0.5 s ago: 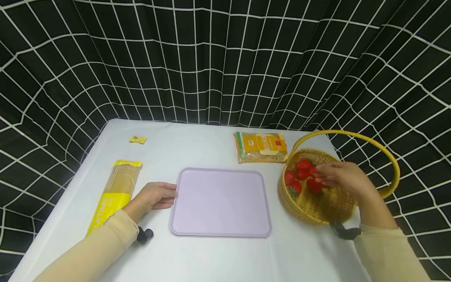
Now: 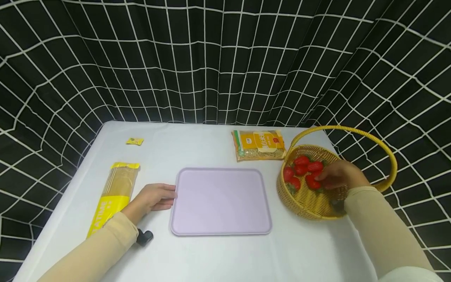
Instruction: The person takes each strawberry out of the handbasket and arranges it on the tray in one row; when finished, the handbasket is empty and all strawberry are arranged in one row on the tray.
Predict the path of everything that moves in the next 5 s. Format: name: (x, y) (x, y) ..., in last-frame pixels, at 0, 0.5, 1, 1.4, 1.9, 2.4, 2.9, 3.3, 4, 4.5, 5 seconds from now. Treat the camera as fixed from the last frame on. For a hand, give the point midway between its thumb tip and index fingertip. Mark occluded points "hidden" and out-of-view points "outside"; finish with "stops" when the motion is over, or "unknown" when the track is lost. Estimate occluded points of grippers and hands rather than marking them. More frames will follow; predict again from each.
red strawberry: (313, 183) (311, 181) (297, 176) (213, 178) (187, 179) stops
red strawberry: (301, 170) (301, 170) (301, 170) (301, 170) (301, 170) (301, 170) (301, 170) (301, 171) (311, 170) (263, 177) (203, 179)
right hand: (321, 180) (315, 179) (300, 171) (218, 175) (192, 174) (196, 170) (300, 167) (305, 168) (313, 166) (261, 173) (211, 176)

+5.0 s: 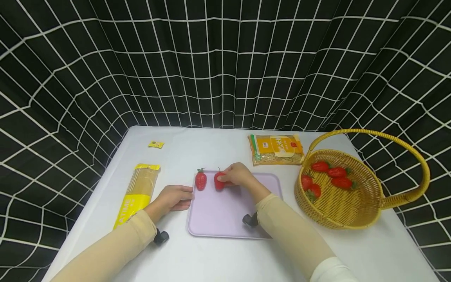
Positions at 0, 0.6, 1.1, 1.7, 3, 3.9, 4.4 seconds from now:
red strawberry: (314, 190) (314, 190) (314, 190) (314, 190) (314, 183) (227, 180) (223, 181)
right hand: (227, 178) (219, 178) (249, 172) (327, 180) (316, 178) (232, 176) (232, 175)

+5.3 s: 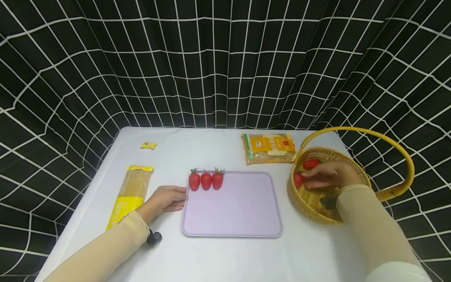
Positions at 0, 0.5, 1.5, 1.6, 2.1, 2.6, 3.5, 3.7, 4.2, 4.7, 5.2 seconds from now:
red strawberry: (298, 180) (304, 183) (236, 179) (232, 180) stops
red strawberry: (311, 164) (311, 164) (311, 164) (311, 164) (311, 164) (310, 164) (308, 164) (308, 164) (313, 166) (247, 179) (239, 180)
right hand: (308, 177) (305, 178) (243, 176) (239, 176) (237, 176) (297, 172) (314, 162) (315, 161) (317, 164) (254, 177) (247, 179)

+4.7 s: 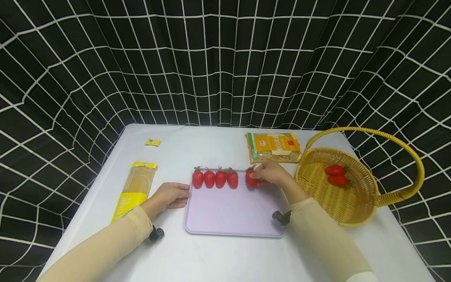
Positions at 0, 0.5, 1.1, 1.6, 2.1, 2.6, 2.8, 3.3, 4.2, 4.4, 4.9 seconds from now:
red strawberry: (339, 181) (339, 181) (339, 181) (339, 181) (330, 173) (328, 173) (287, 182) (257, 179) stops
red strawberry: (335, 170) (335, 170) (335, 170) (335, 170) (335, 170) (335, 170) (335, 170) (335, 170) (335, 170) (335, 170) (315, 160)
right hand: (257, 177) (251, 179) (311, 169) (340, 179) (333, 171) (332, 171) (294, 181) (264, 179) (336, 164) (331, 166) (324, 161)

